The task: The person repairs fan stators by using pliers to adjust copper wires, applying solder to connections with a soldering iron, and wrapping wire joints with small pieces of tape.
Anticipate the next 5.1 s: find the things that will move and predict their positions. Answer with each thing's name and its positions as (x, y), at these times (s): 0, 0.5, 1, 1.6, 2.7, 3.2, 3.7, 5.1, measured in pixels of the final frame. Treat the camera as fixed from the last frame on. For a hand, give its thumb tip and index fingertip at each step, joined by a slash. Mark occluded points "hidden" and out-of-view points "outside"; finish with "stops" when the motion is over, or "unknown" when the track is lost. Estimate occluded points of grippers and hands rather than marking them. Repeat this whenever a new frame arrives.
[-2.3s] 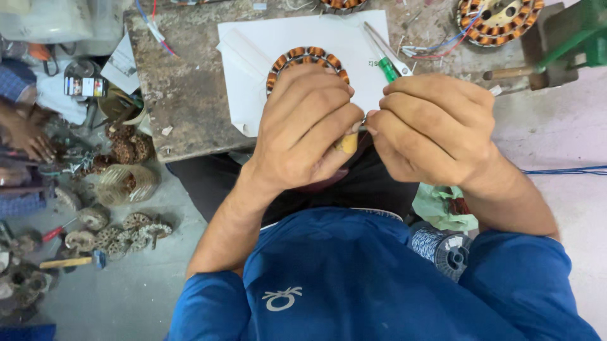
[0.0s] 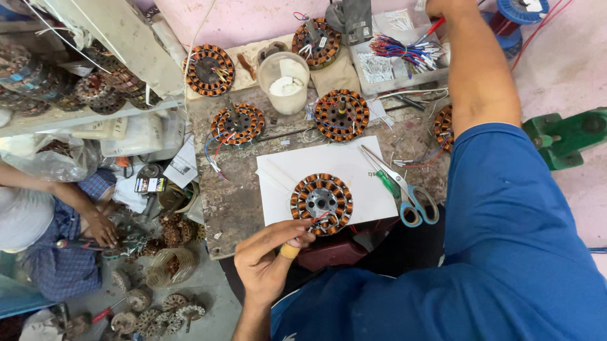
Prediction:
copper-wound fan stator: (322, 204) (322, 204) (322, 204) (322, 204) (322, 204) (322, 204) (322, 204) (306, 208)
red, blue and black lead wire bundle: (318, 220) (310, 217) (307, 212) (324, 228) (323, 224) (325, 227) (307, 200) (305, 205)
left hand: (300, 238)/(302, 228) (290, 232)/(294, 223) (300, 215)/(300, 211) (318, 224)/(312, 217) (316, 218)/(301, 208) (323, 230)/(320, 219) (311, 213)/(301, 200) (314, 205)/(306, 202)

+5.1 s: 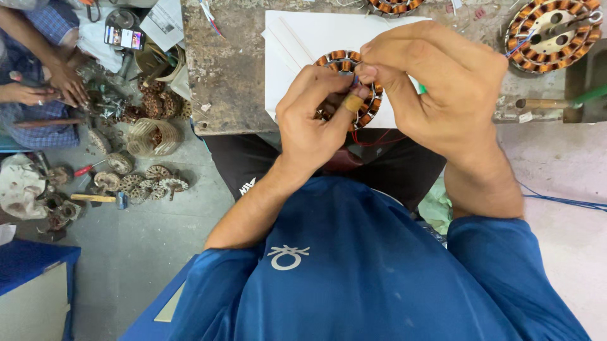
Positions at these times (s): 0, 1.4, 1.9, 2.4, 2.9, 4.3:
red, blue and black lead wire bundle: (357, 81) (377, 79) (377, 84) (363, 79) (358, 87) (359, 99)
left hand: (362, 85)/(353, 78) (350, 121)/(352, 107) (351, 118)/(351, 108) (351, 118)/(349, 110) (351, 122)/(349, 112) (347, 116)/(345, 112)
right hand: (379, 56)/(377, 60) (395, 112)/(409, 83) (382, 119)/(385, 108) (367, 99)/(371, 86) (361, 103)/(366, 95) (362, 113)/(359, 104)

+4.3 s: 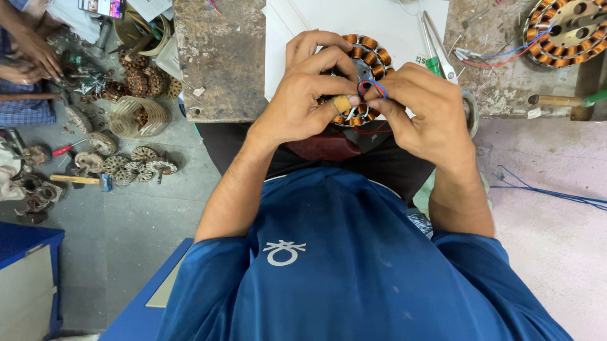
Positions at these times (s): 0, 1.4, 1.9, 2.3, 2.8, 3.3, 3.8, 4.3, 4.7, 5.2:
copper-wound fan stator: (349, 81) (346, 79) (348, 76) (347, 79) (345, 74) (358, 72) (364, 81) (365, 83) (369, 83) (374, 82)
red, blue and black lead wire bundle: (372, 85) (373, 77) (363, 66) (354, 71) (360, 72) (373, 107) (374, 127) (368, 127) (375, 127) (378, 125)
left hand: (357, 103)/(355, 98) (357, 106)/(354, 99) (356, 103)/(354, 94) (359, 106)/(353, 92) (357, 104)/(358, 86) (358, 90)/(365, 77) (356, 89)/(369, 76) (359, 88)/(371, 77) (363, 86)/(370, 77) (369, 80)/(379, 71)
right hand: (374, 101)/(372, 91) (364, 99)/(369, 83) (366, 80)/(370, 70) (371, 95)/(368, 82) (367, 96)/(367, 82) (385, 133)/(394, 135) (407, 136)/(422, 123) (372, 121)/(397, 111) (383, 127)/(415, 115) (376, 150)/(396, 122)

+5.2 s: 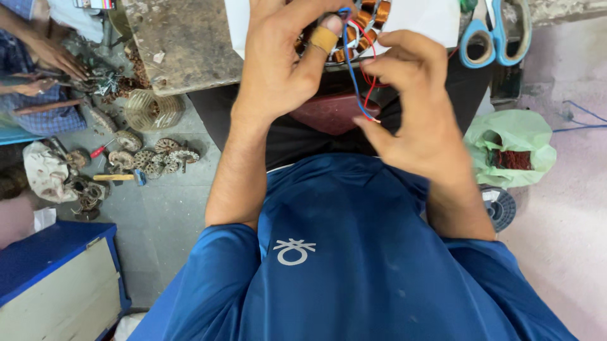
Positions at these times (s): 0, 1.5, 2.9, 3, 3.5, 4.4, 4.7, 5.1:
copper-wound fan stator: (341, 19) outside (337, 16) (336, 17) (341, 17) (340, 23) stops
red, blue and black lead wire bundle: (358, 76) (380, 49) (390, 60) (394, 64) (362, 82) (317, 8) (324, 6) (333, 4)
left hand: (335, 17)/(344, 2) (335, 11)/outside (331, 34)/(338, 21) (335, 39)/(343, 20) (331, 25)/(352, 11) (334, 23)/(343, 10) (341, 20)/(336, 24) (338, 20)/(338, 25)
right hand: (360, 109)/(372, 65) (394, 96)/(400, 90) (369, 37)/(364, 33) (365, 36)/(363, 31) (352, 30)/(346, 18) (342, 64)/(355, 31) (327, 89)/(341, 41) (325, 83)/(348, 28)

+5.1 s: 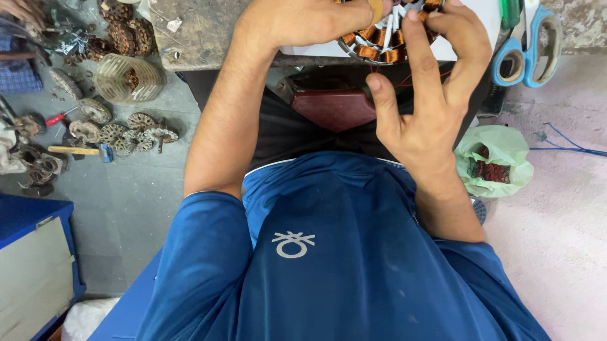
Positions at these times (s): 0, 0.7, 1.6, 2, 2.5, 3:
copper-wound fan stator: (387, 17) (397, 4) outside stops
left hand: (379, 8)/(375, 13) (377, 5)/outside outside outside (324, 124)/(312, 122) (258, 142)/(257, 147)
right hand: (365, 74)/(404, 19) (359, 76)/(394, 22) (456, 84)/(522, 54) (477, 135)/(490, 112) (329, 129)/(291, 106) (266, 94)/(245, 75)

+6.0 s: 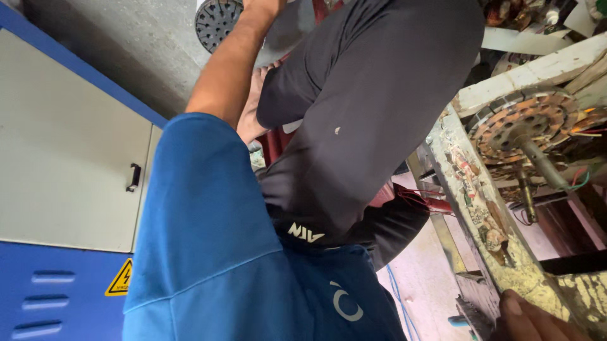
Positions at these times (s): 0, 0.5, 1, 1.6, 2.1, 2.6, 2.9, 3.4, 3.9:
small white tape piece: hidden hidden (585, 255) (552, 272) (505, 256) (507, 262) (493, 263) stops
small white paper scrap: hidden hidden hidden (526, 257) (503, 228) hidden hidden hidden hidden
right hand: (505, 321)/(509, 296) (479, 222)/(486, 202) (574, 253)/(590, 256) (526, 259)/(531, 262) (496, 232)/(502, 237) (480, 254)/(494, 256) (483, 262)/(497, 261) (485, 246)/(493, 250) (485, 245)/(488, 249)

